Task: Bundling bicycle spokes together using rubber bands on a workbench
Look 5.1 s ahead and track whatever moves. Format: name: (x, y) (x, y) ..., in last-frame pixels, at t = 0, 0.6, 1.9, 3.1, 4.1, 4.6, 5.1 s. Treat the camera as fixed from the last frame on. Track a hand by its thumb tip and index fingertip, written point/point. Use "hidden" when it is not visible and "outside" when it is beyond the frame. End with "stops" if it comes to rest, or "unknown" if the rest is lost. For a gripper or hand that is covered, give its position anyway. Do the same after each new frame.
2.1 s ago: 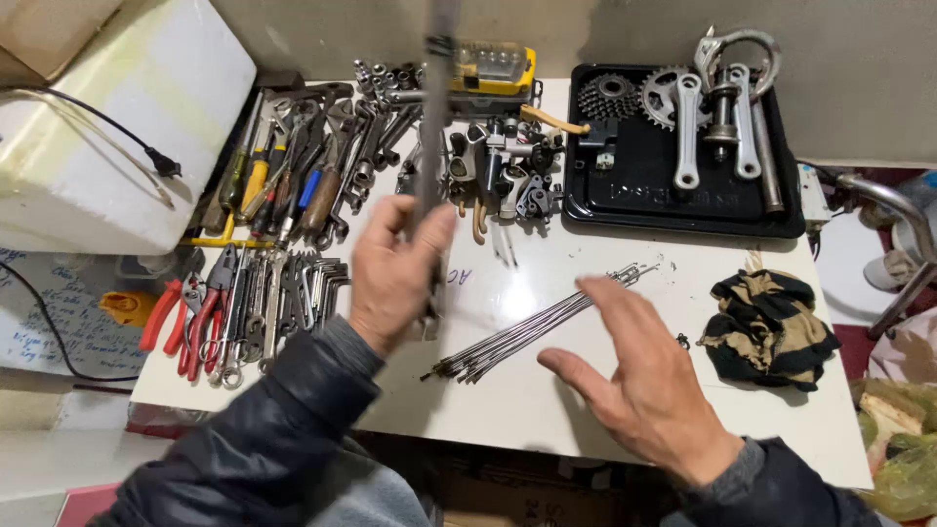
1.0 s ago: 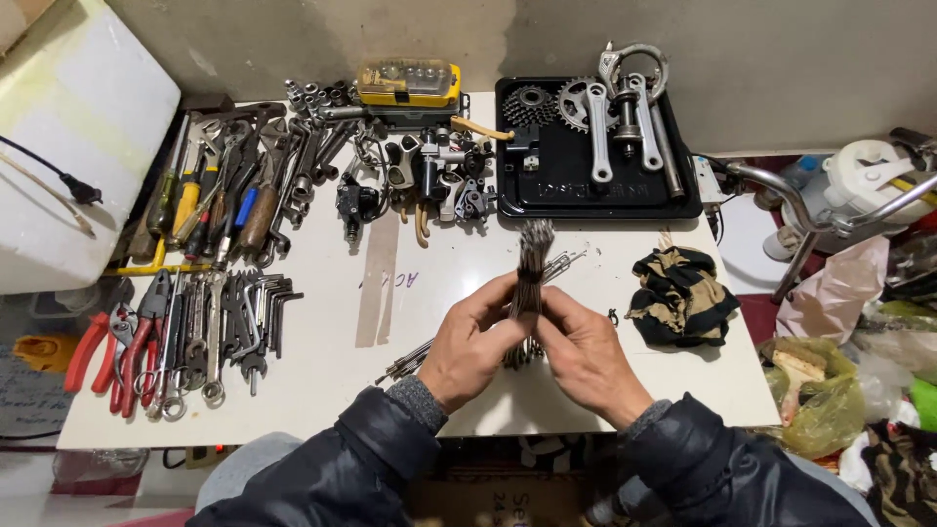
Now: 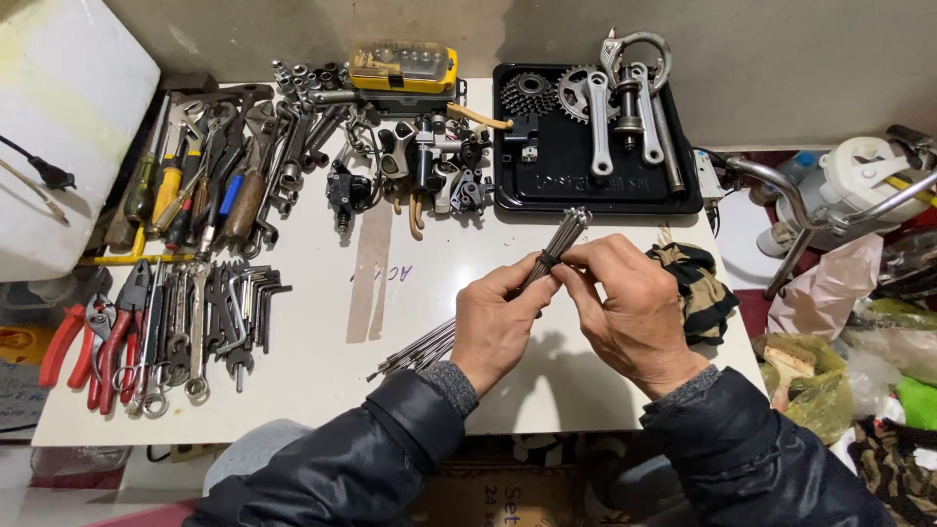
large rubber-banded spoke bundle: (512, 293) (507, 290) (504, 302) (531, 297) (517, 293) (523, 288) (512, 305)
left hand: (556, 275)/(544, 251) (558, 275)/(545, 245) (535, 282)/(533, 260) (531, 277)/(532, 265) (503, 261)/(510, 258) (533, 259)/(531, 256) (518, 275)/(526, 266)
right hand: (559, 262)/(558, 257) (572, 255)/(574, 258) (559, 270)/(558, 277) (542, 302)/(543, 299) (535, 297)/(528, 296) (526, 313)/(538, 321) (536, 296)/(536, 286)

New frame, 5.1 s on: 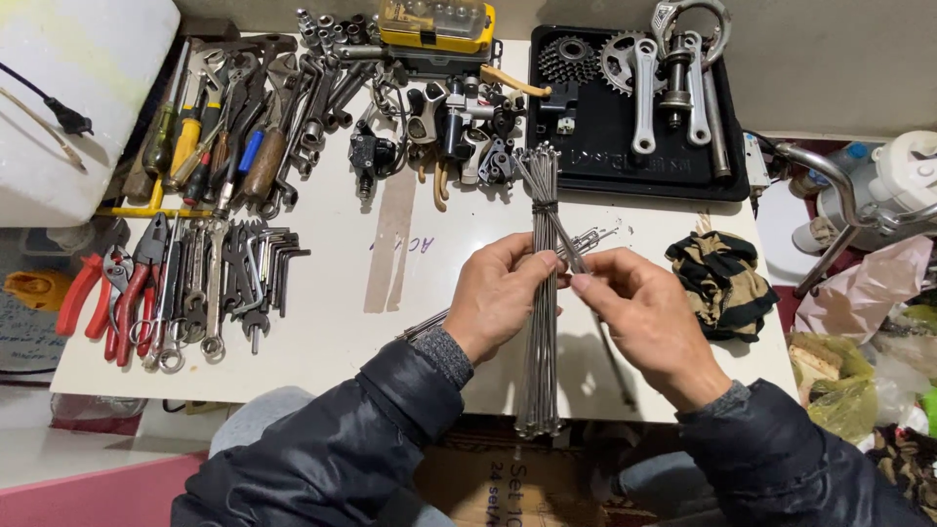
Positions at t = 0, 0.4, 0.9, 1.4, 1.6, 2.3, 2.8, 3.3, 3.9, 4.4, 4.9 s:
large rubber-banded spoke bundle: (543, 285) (546, 289) (554, 291) (549, 295) (543, 284) (510, 266) (491, 253) (509, 264) (483, 256) (467, 246) (457, 292)
small bunch of silver spokes: hidden hidden hidden hidden hidden (573, 319) (583, 319) (587, 334) (649, 312) (632, 317) (601, 326)
left hand: (552, 254)/(560, 246) (555, 260)/(557, 251) (564, 258)/(565, 251) (565, 270)/(563, 266) (562, 258)/(556, 255) (530, 216)/(530, 231) (521, 217)/(511, 161) (544, 245)/(555, 204) (517, 244)/(554, 219) (467, 188)/(478, 183) (499, 305)/(474, 276)
right hand: (571, 278)/(571, 267) (559, 293)/(560, 298) (570, 291)/(570, 293) (565, 296)/(562, 296) (584, 284)/(566, 268) (567, 309)/(532, 278) (583, 317)/(548, 299) (572, 299)/(567, 273) (605, 294)/(576, 267) (622, 257)/(604, 252) (595, 266)/(584, 272)

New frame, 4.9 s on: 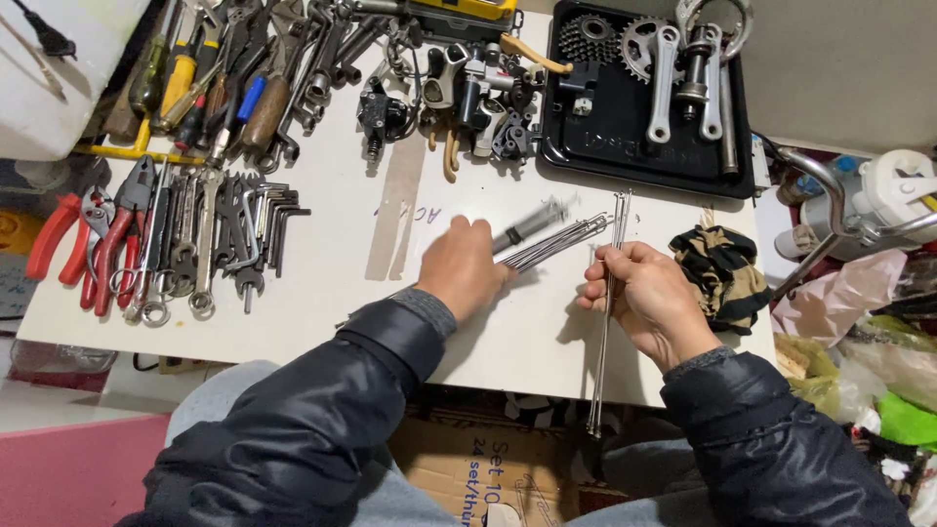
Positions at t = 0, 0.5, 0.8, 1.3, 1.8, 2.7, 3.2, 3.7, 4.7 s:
large rubber-banded spoke bundle: (466, 263) (464, 279) (432, 245) (332, 158) (308, 156) (493, 210) (514, 216) (511, 222) (485, 229)
small bunch of silver spokes: (608, 307) (585, 290) (535, 264) (422, 248) (402, 247) (389, 223) stops
left hand: (507, 280)/(484, 249) (512, 292)/(475, 286) (500, 262)/(464, 251) (343, 94)/(371, 147) (304, 78)/(352, 113) (497, 161)/(497, 170) (531, 174)/(525, 160) (527, 184)/(525, 191) (494, 195)/(491, 206)
right hand: (608, 247)/(595, 253) (592, 232)/(582, 238) (564, 212)/(552, 214) (432, 192)/(430, 197) (404, 194)/(424, 185) (491, 260)/(498, 263) (535, 260)/(532, 277) (547, 247)/(533, 250) (539, 236)/(533, 240)

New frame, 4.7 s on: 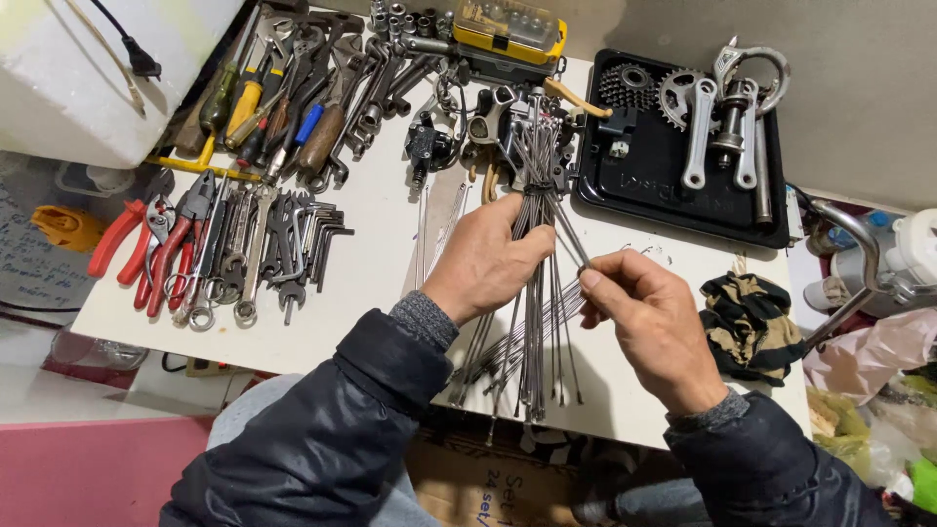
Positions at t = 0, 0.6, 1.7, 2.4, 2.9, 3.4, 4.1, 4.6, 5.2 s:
large rubber-banded spoke bundle: (530, 263) (525, 268) (559, 268) (568, 270) (573, 284) (595, 272) (587, 273) (588, 280) (584, 288)
left hand: (542, 232)/(536, 242) (548, 227)/(534, 226) (548, 229)/(561, 226) (550, 247)/(561, 238) (567, 258)/(563, 238) (584, 246)/(571, 233) (586, 244)/(584, 241) (570, 257)/(567, 253) (555, 269)/(555, 263)
right hand: (583, 274)/(575, 277) (581, 278)/(579, 280) (573, 290)/(582, 288) (578, 281)/(577, 271) (545, 312)/(580, 253) (592, 276)/(578, 246) (588, 272)/(578, 257) (582, 282)/(586, 273) (569, 303)/(589, 282)

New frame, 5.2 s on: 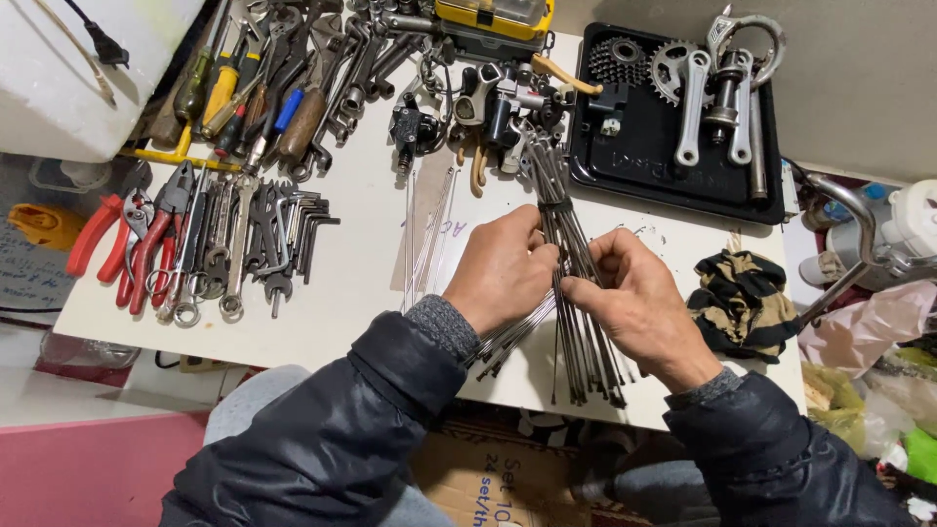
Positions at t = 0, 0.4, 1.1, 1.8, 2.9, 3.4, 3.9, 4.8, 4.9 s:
large rubber-banded spoke bundle: (574, 271) (582, 272) (588, 283) (603, 278) (657, 237) (657, 238) (638, 241) (658, 232) (670, 224)
small bunch of steel spokes: hidden hidden hidden (547, 320) (565, 324) (525, 297) (566, 343) (607, 343) (579, 332)
left hand: (544, 252)/(544, 246) (555, 249)/(557, 251) (569, 258)/(572, 236) (578, 257)/(581, 224) (587, 276)/(593, 258) (552, 259)/(557, 248) (587, 294)/(577, 288) (635, 296)/(623, 285) (621, 279)/(612, 269)
right hand: (560, 286)/(580, 264) (560, 281)/(563, 271) (565, 283)/(572, 279) (571, 271)/(573, 274) (635, 223)/(642, 227) (630, 226)/(639, 219) (612, 234)/(607, 200) (650, 199)/(645, 183) (666, 191)/(658, 170)

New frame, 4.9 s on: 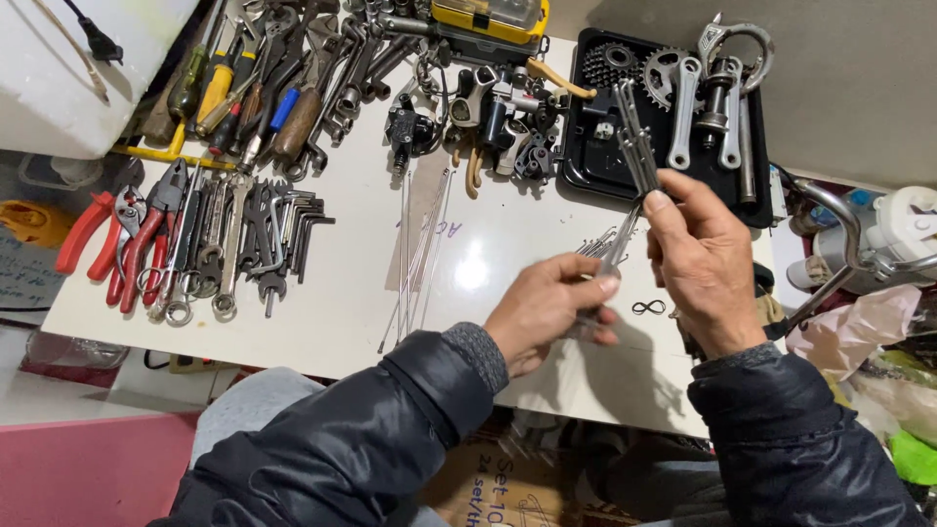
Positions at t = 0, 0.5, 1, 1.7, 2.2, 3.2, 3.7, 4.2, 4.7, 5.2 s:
large rubber-banded spoke bundle: (660, 227) (656, 238) (657, 262) (652, 256) (631, 308) (699, 272) (667, 283) (688, 280) (672, 293) (653, 273)
small bunch of silver spokes: (417, 258) (417, 258) (417, 258) (417, 258) (417, 258) (417, 258) (417, 258) (429, 273) (418, 255) hidden
small bunch of steel spokes: (571, 334) (480, 218) (512, 265) (481, 211) (493, 251) (470, 208) (409, 260) (405, 262) (404, 253) hidden
left hand: (613, 281)/(603, 271) (558, 211)/(552, 211) (567, 250)/(558, 238) (557, 217)/(566, 220) (537, 273)/(547, 259) (484, 157)/(489, 140) (431, 224)/(426, 236) (411, 221)/(401, 220) (413, 249)/(398, 220) (457, 236)/(440, 209)
right hand: (656, 195)/(648, 174) (639, 205)/(625, 206) (659, 188)/(623, 201) (654, 228)/(639, 209) (630, 276)/(602, 306) (719, 217)/(666, 240) (664, 215)/(629, 251) (690, 204)/(661, 232) (612, 282)/(606, 297) (617, 259)/(618, 325)

